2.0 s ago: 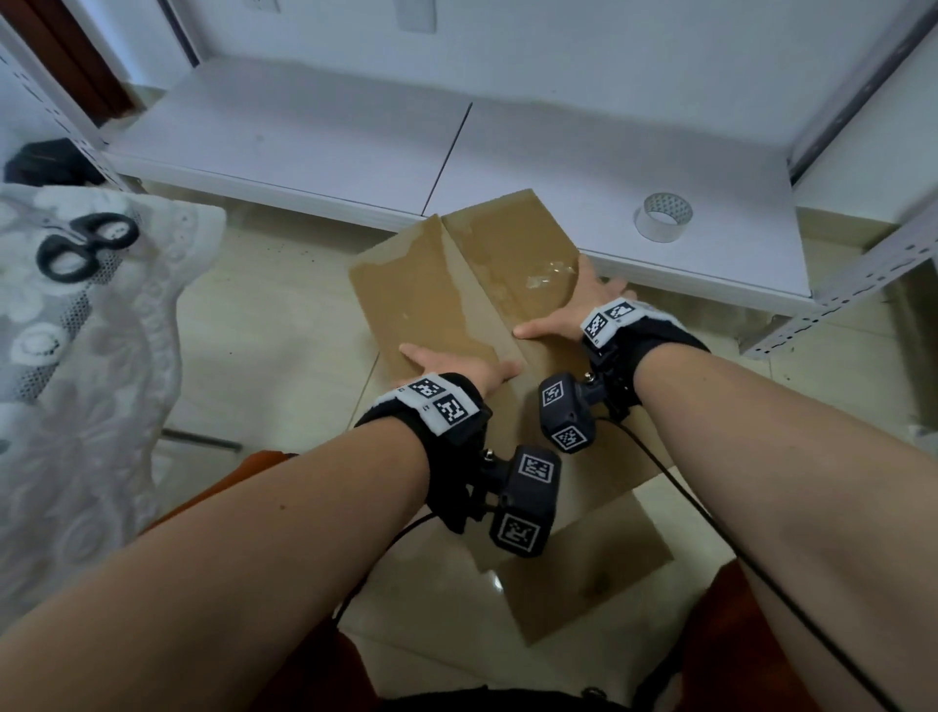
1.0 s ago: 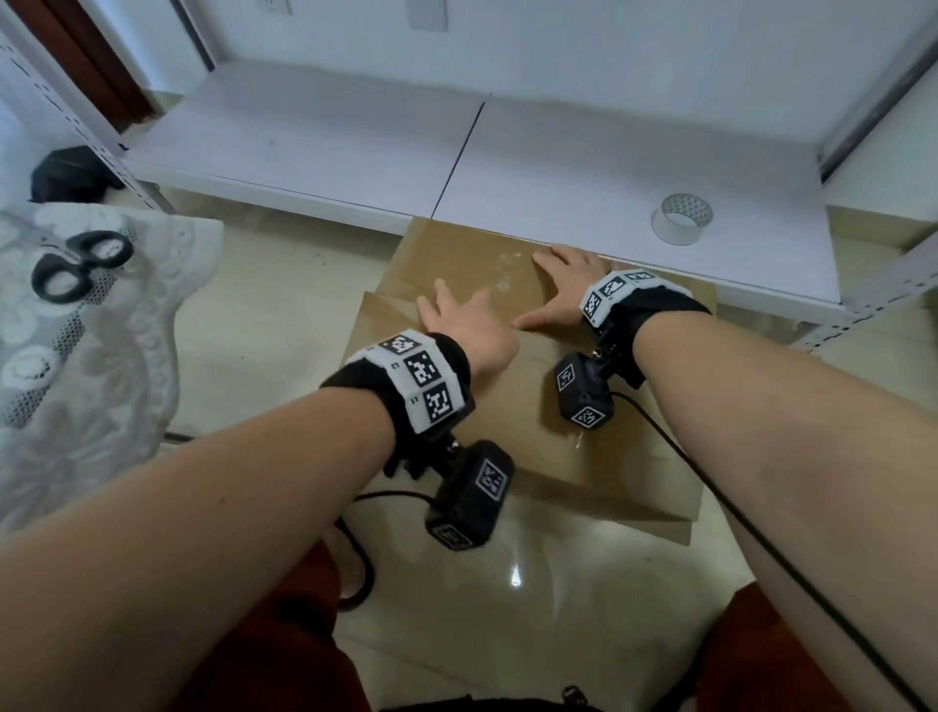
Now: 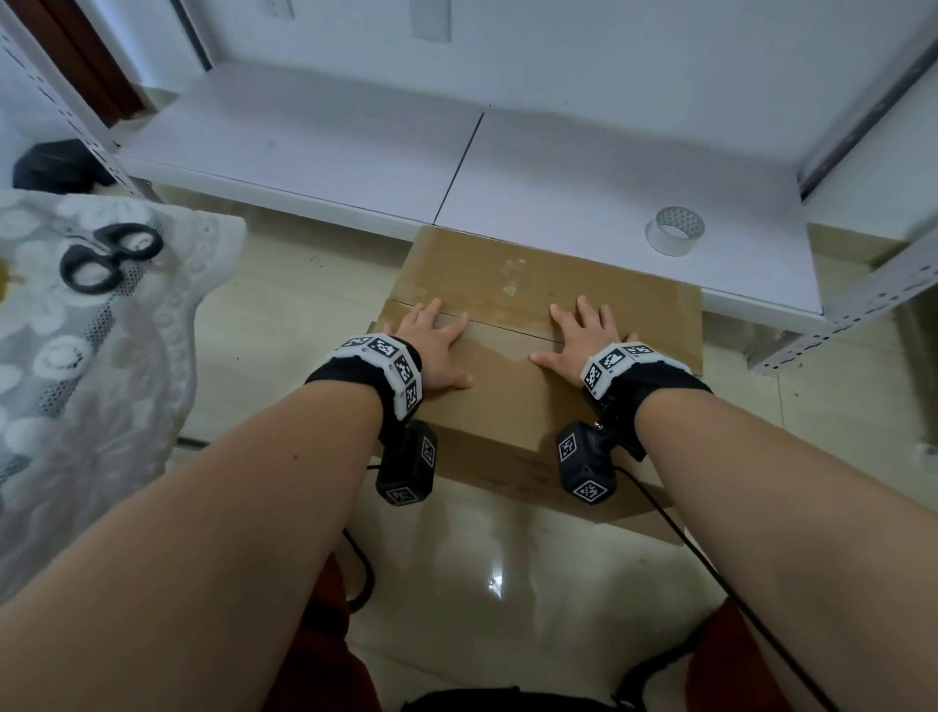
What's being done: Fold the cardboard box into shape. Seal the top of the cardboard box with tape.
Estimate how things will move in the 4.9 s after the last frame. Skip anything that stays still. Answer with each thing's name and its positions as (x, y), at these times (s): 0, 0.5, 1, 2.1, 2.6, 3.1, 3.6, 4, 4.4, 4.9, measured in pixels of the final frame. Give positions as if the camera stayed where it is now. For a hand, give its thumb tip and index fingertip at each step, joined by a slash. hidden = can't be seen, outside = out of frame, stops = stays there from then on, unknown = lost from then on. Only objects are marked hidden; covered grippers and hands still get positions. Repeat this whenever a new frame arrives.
yellowish packing tape roll: (4, 279) (4, 279) (4, 279) (87, 81) (429, 259) (493, 313) (535, 331) (533, 343) (530, 341) (555, 335)
black-handled scissors: (100, 251) (100, 251) hidden (147, 225) (539, 276) (583, 304) (605, 330) (654, 389) stops
left hand: (475, 381)/(464, 313) (375, 325)/(380, 307) (95, 234)/(65, 165) (60, 143)/(44, 119) (423, 217)/(434, 246) (489, 254)/(489, 286) (528, 257)/(536, 309) (544, 287)/(524, 320) (529, 308)/(536, 326) (599, 354)/(561, 357)
right hand: (531, 356)/(554, 307) (411, 289)/(418, 228) (186, 274)/(139, 194) (219, 225)/(245, 237) (549, 278)/(562, 279) (598, 305)/(590, 306) (554, 266)/(562, 314) (524, 332)/(556, 344) (520, 306)/(526, 335) (571, 312)/(566, 322)

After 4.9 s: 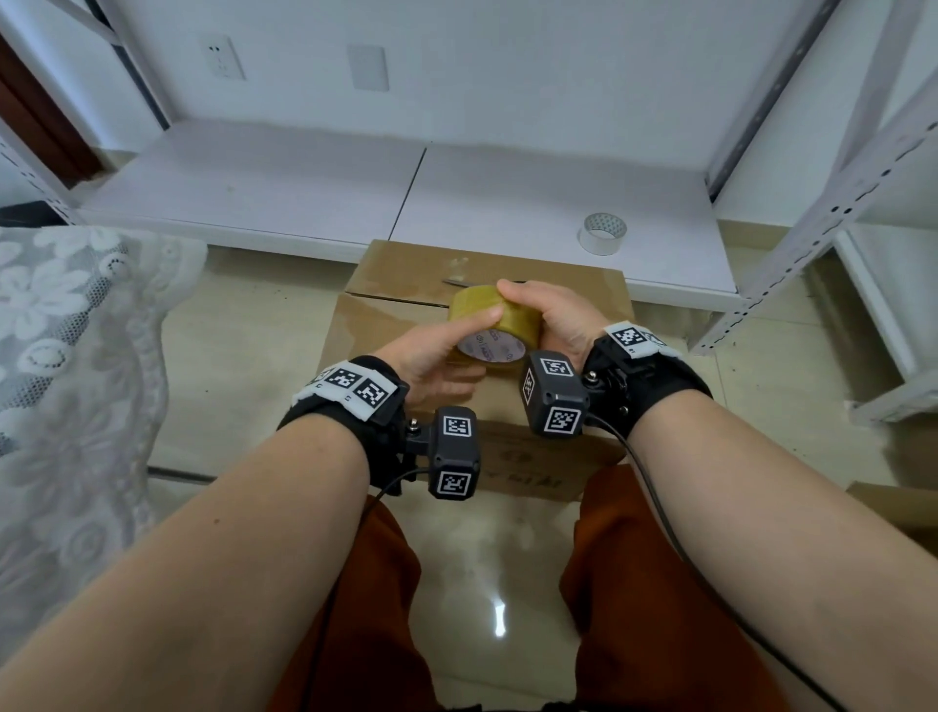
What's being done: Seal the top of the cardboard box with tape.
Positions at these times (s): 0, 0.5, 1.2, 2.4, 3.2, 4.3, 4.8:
yellowish packing tape roll: (492, 323) (474, 319) (480, 323) (475, 315) (458, 323) (456, 325) (460, 336)
left hand: (511, 318)/(493, 335) (500, 353)/(477, 309) (470, 300)/(468, 280) (466, 284)/(472, 305) (454, 284)/(471, 332) (439, 281)/(448, 304) (458, 292)/(467, 310)
right hand: (489, 289)/(493, 304) (463, 304)/(488, 318) (478, 293)/(472, 305) (464, 288)/(444, 307) (451, 329)/(429, 322) (451, 314)/(428, 328) (451, 344)/(436, 354)

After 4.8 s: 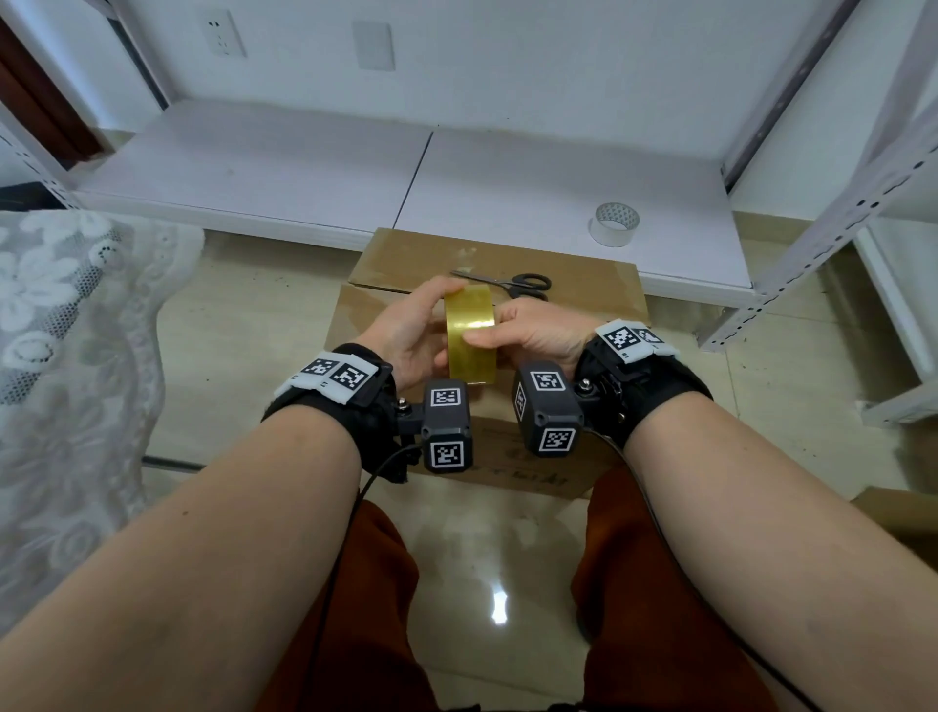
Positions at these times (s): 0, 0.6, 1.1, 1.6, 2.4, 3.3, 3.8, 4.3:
yellowish packing tape roll: (471, 333) (480, 339) (480, 339) (488, 339) (492, 331) (494, 332) (505, 315) (520, 316)
left hand: (469, 286)/(478, 305) (471, 291)/(476, 289) (465, 283)/(483, 327) (478, 282)/(487, 320) (484, 280)/(492, 288) (494, 288)/(497, 303) (497, 280)/(496, 309) (511, 299)/(484, 303)
right hand: (461, 342)/(445, 351) (481, 289)/(450, 322) (458, 287)/(458, 320) (469, 283)/(462, 315) (500, 260)/(476, 312) (503, 266)/(500, 305) (519, 272)/(514, 315) (503, 276)/(495, 297)

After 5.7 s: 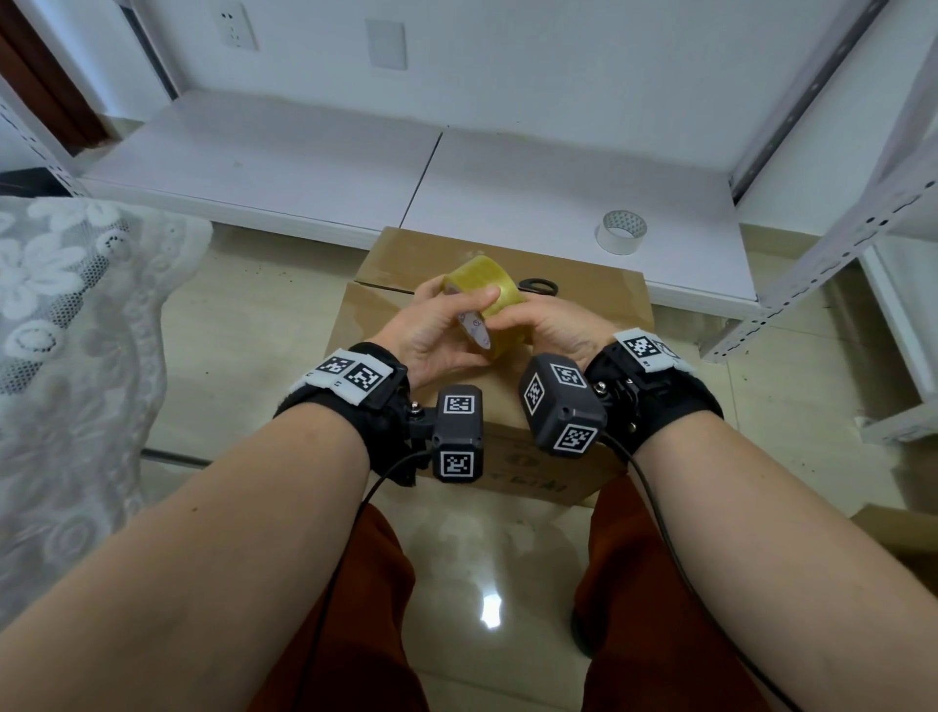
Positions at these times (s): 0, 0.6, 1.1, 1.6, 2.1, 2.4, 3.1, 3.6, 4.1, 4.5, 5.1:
yellowish packing tape roll: (487, 301) (486, 303) (484, 305) (484, 305) (481, 305) (484, 308) (455, 316) (456, 313) (533, 320) (525, 329) (465, 322)
left hand: (504, 302)/(474, 286) (507, 309)/(465, 280) (503, 309)/(463, 279) (505, 308)/(467, 280) (499, 305)/(468, 282) (500, 298)/(479, 292) (465, 303)/(460, 296) (466, 306)/(455, 284) (558, 309)/(527, 291) (540, 312)/(528, 312) (471, 299)/(464, 304)
right hand: (483, 329)/(470, 314) (489, 338)/(474, 321) (484, 333)/(474, 324) (497, 342)/(482, 327) (471, 327)/(461, 315) (475, 324)/(467, 314) (434, 330)/(438, 340) (440, 360)/(436, 350) (519, 345)/(511, 340) (511, 331)/(506, 340) (452, 325)/(446, 329)

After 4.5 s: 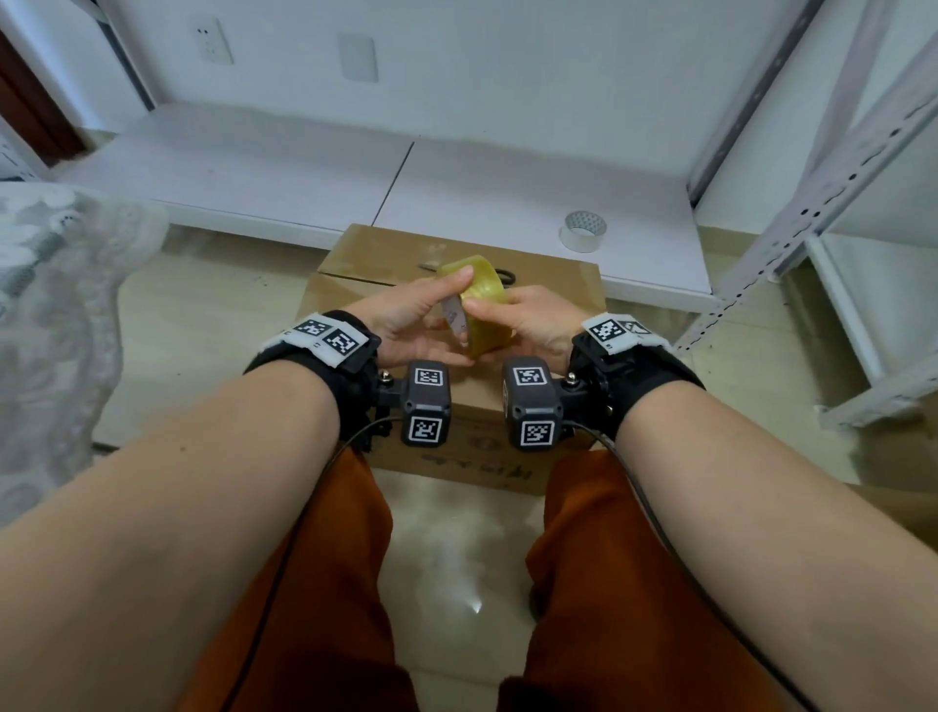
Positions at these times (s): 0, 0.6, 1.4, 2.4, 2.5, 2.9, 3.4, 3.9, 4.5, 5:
yellowish packing tape roll: (475, 304) (419, 299) (438, 286) (424, 283) (420, 281) (423, 288) (428, 298) (440, 297) stops
left hand: (485, 284)/(480, 291) (422, 275)/(420, 285) (437, 259)/(436, 271) (422, 254)/(424, 270) (416, 250)/(418, 271) (425, 257)/(412, 271) (432, 261)/(433, 288) (427, 253)/(413, 253) (445, 290)/(444, 261) (432, 276)/(431, 274)
right hand: (460, 304)/(458, 316) (404, 300)/(402, 308) (432, 289)/(425, 300) (421, 286)/(415, 294) (418, 288)/(410, 292) (413, 291)/(407, 300) (416, 298)/(410, 314) (433, 294)/(421, 312) stops

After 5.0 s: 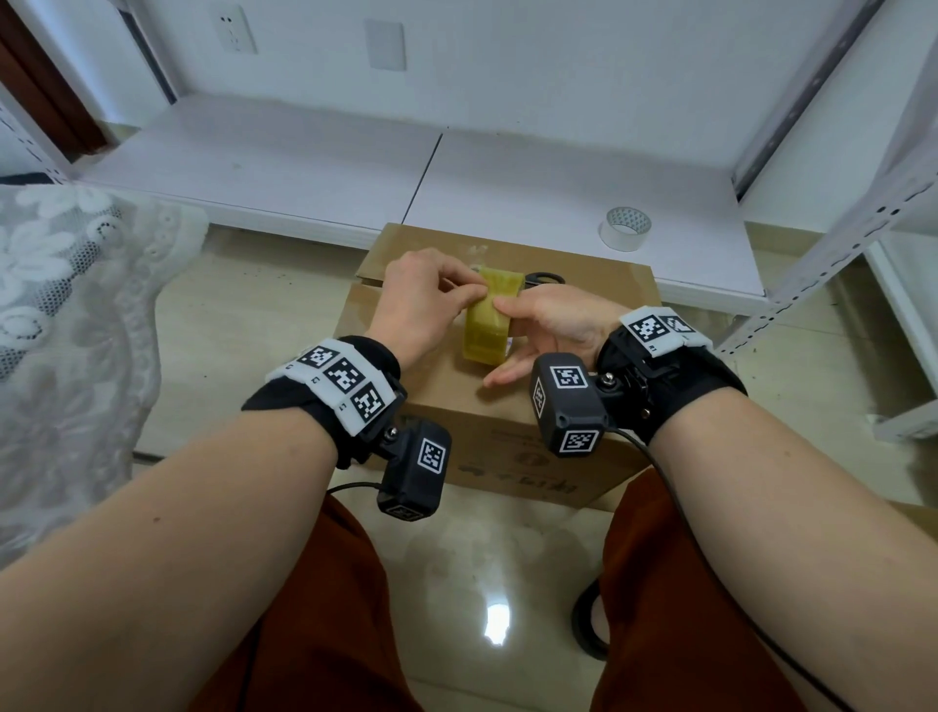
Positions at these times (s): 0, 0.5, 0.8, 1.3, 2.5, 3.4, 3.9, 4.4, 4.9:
yellowish packing tape roll: (491, 314) (490, 319) (496, 320) (501, 322) (512, 316) (511, 321) (504, 317) stops
left hand: (485, 285)/(484, 283) (479, 282)/(480, 282) (481, 291)/(482, 274) (484, 276)/(481, 278) (500, 293)/(495, 296) (502, 298)/(496, 302) (491, 302)/(496, 284) (478, 291)/(488, 288) (494, 299)/(491, 302)
right hand: (489, 304)/(474, 318) (482, 302)/(478, 318) (493, 299)/(483, 320) (489, 305)/(490, 320) (487, 327)/(510, 330) (485, 331)/(514, 329) (478, 325)/(514, 326) (474, 325)/(515, 322) (474, 330)/(504, 323)

